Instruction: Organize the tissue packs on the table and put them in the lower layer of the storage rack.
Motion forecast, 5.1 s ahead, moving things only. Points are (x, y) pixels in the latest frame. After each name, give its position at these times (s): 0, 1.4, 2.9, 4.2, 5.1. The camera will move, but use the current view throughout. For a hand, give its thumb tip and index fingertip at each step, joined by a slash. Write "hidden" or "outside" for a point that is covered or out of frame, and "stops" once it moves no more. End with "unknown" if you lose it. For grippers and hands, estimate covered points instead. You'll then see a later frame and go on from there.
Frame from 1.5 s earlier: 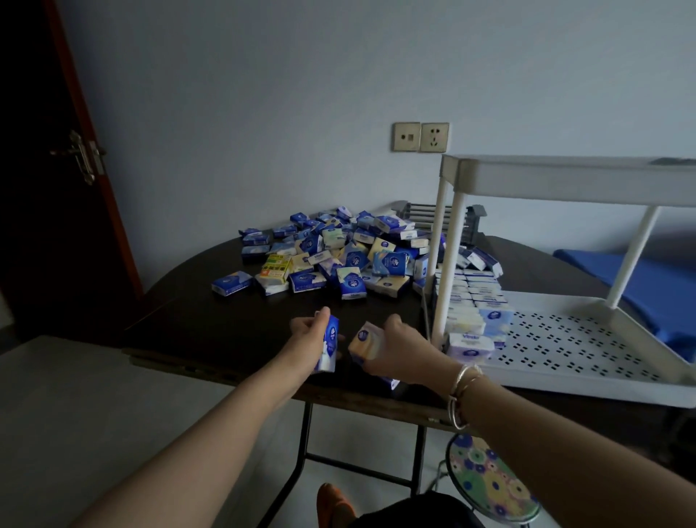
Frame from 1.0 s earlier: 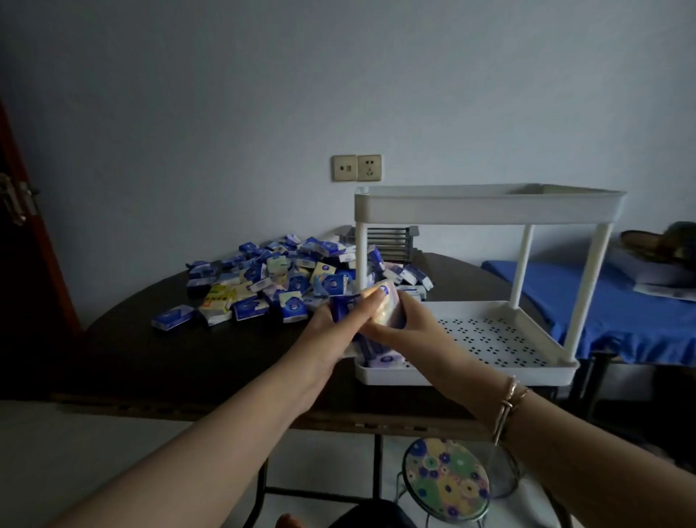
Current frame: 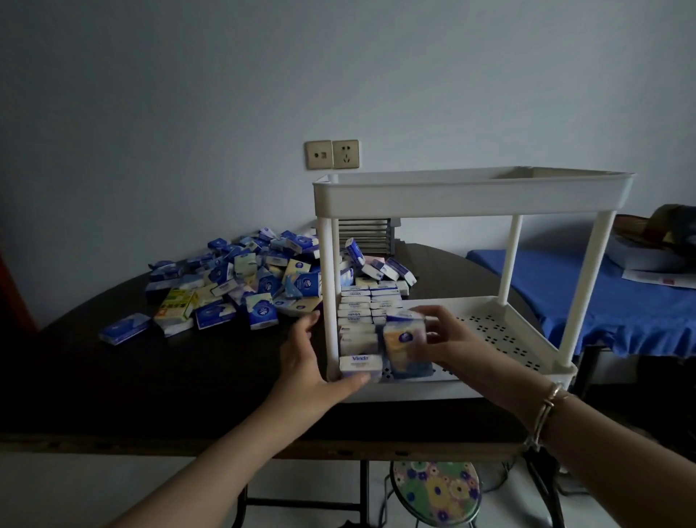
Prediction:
peach and blue tissue pack: (407, 348) hidden (402, 362) stops
blue tissue pack: (400, 317) hidden hidden (397, 340) (397, 340)
bunch of blue and pale green tissue packs: (261, 311) (261, 311) (212, 364) (247, 357) (277, 343)
left hand: (369, 376)/(329, 317) (289, 356)/(269, 313) (210, 366)/(204, 336) (244, 381)/(246, 335) (273, 349)/(276, 306)
right hand: (411, 356)/(406, 319) (333, 351)/(313, 313) (264, 318)/(279, 307) (263, 389)/(273, 344) (284, 356)/(289, 305)

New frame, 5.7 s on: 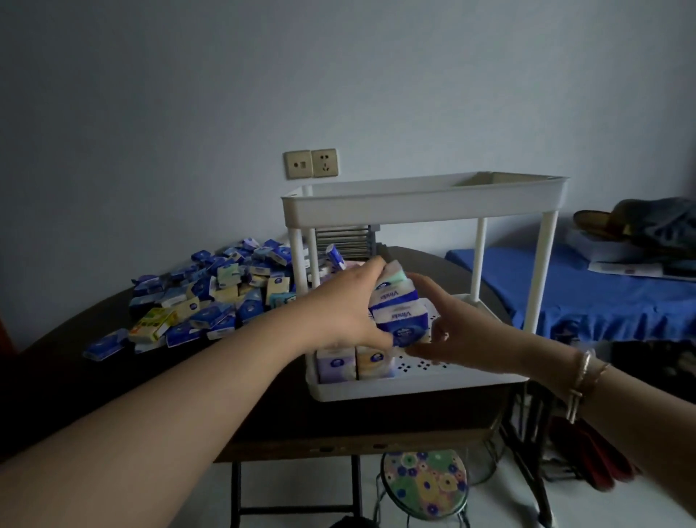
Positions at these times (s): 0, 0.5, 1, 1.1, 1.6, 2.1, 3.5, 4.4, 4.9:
bunch of dark blue tissue packs: hidden hidden hidden hidden hidden hidden (249, 328) (160, 359) (176, 357)
left hand: (399, 343)/(392, 283) (379, 283)/(367, 268) (381, 299)/(369, 283) (381, 298)/(369, 284) (375, 290)/(364, 279) (359, 318)/(356, 307) (186, 367)/(178, 338) (171, 362)/(144, 355) (182, 353)/(162, 356)
right hand: (408, 351)/(391, 279) (400, 326)/(405, 294) (408, 320)/(422, 303) (405, 319)/(420, 305) (400, 333)/(409, 309) (370, 357)/(397, 367) (248, 341)/(253, 315) (205, 330)/(231, 300) (225, 374)/(216, 351)

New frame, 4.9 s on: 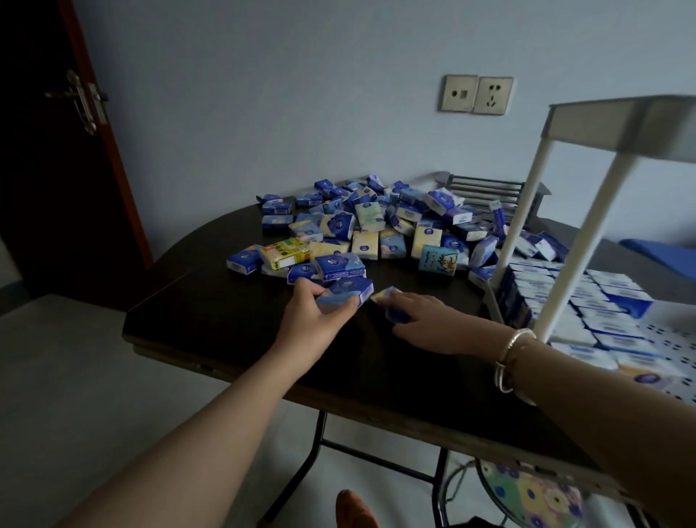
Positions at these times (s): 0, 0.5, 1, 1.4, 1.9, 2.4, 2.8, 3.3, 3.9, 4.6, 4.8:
bunch of dark blue tissue packs: (346, 294) (372, 307) (345, 303) (304, 286) (303, 292) (415, 287) outside outside (667, 347) (648, 336) (655, 333)
left hand: (356, 292)/(330, 289) (389, 313)/(351, 298) (352, 321)/(331, 289) (315, 282)/(298, 289) (322, 289)/(294, 270) (431, 288)/(402, 257) outside outside (673, 406)/(614, 295) (675, 396)/(613, 295) (685, 395)/(620, 291)
right hand: (389, 327)/(375, 297) (410, 310)/(412, 291) (351, 272)/(339, 244) (367, 289)/(364, 285) (347, 299)/(353, 291) (450, 288)/(449, 275) outside outside (650, 380)/(635, 333) (634, 360)/(622, 344) (688, 362)/(683, 319)

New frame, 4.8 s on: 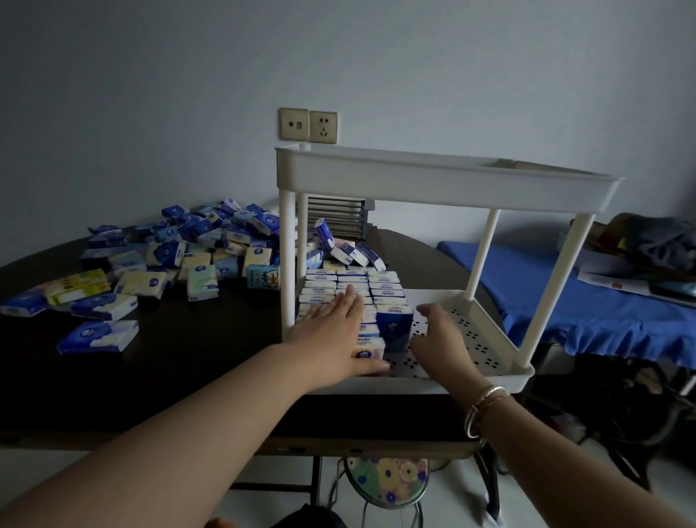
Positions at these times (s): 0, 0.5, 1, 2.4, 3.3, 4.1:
bunch of blue and white tissue packs: (99, 336) (99, 336) (108, 336) (90, 308) (238, 332) (439, 309)
left hand: (389, 362)/(364, 289) (258, 353)/(270, 347) (119, 359)/(113, 320) (103, 286)/(66, 285) (262, 369)/(249, 296) (410, 369)/(389, 279)
right hand: (417, 335)/(420, 303) (342, 343)/(313, 318) (161, 338)/(146, 311) (141, 309)/(146, 286) (237, 297)/(245, 329) (435, 319)/(451, 274)

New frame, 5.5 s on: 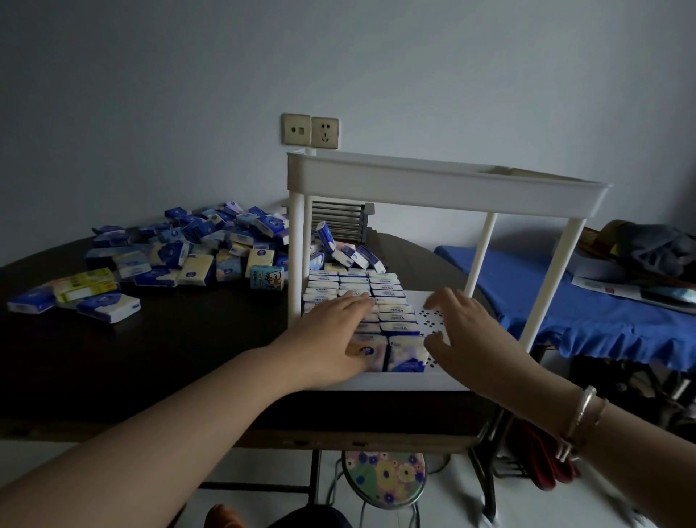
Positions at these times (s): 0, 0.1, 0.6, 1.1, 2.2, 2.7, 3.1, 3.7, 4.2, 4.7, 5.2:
bunch of cream and blue tissue packs: (109, 307) (109, 307) (109, 307) (109, 307) (140, 330) (142, 332) (141, 335) (160, 383) (182, 384) (147, 387) (174, 338)
cream tissue pack with blue sides: (196, 269) (196, 269) (196, 269) (196, 269) (196, 269) (148, 299) (201, 298) (235, 336) (242, 342) (238, 340) (248, 312)
left hand: (380, 351)/(381, 290) (363, 342)/(371, 292) (127, 363)/(143, 334) (143, 321)/(124, 291) (160, 328)/(136, 311) (156, 333)/(154, 315) (162, 347)/(145, 307) (189, 407)/(176, 376) (185, 435)/(219, 357) (102, 429)/(169, 368) (211, 326)/(202, 309)
right hand: (422, 328)/(418, 299) (399, 320)/(393, 303) (174, 353)/(163, 342) (170, 312)/(171, 281) (175, 287)/(168, 294) (154, 286)/(151, 288) (184, 296)/(203, 298) (213, 333)/(240, 336) (233, 340)/(245, 340) (230, 353)/(234, 326) (239, 328)/(233, 293)

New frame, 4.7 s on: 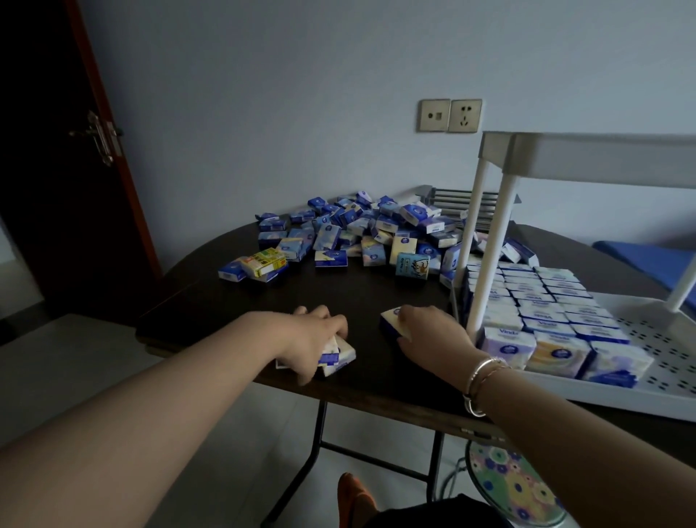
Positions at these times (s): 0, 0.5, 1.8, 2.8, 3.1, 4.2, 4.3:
bunch of cream and blue tissue packs: (331, 353) (379, 313) (675, 275) (605, 300) (592, 298) (593, 287) (593, 287)
cream tissue pack with blue sides: (394, 322) (437, 298) (686, 274) (604, 283) (587, 280) hidden hidden
left hand: (307, 382)/(347, 340) (421, 306)/(400, 290) outside/(674, 211) (585, 291)/(571, 269) (583, 290)/(571, 268) (359, 298)/(371, 299) (327, 301)/(339, 295)
right hand: (399, 334)/(399, 309) (447, 311)/(436, 277) (656, 275)/(640, 258) (611, 326)/(618, 310) (589, 330)/(583, 315) (434, 324)/(422, 291) (397, 327)/(389, 293)

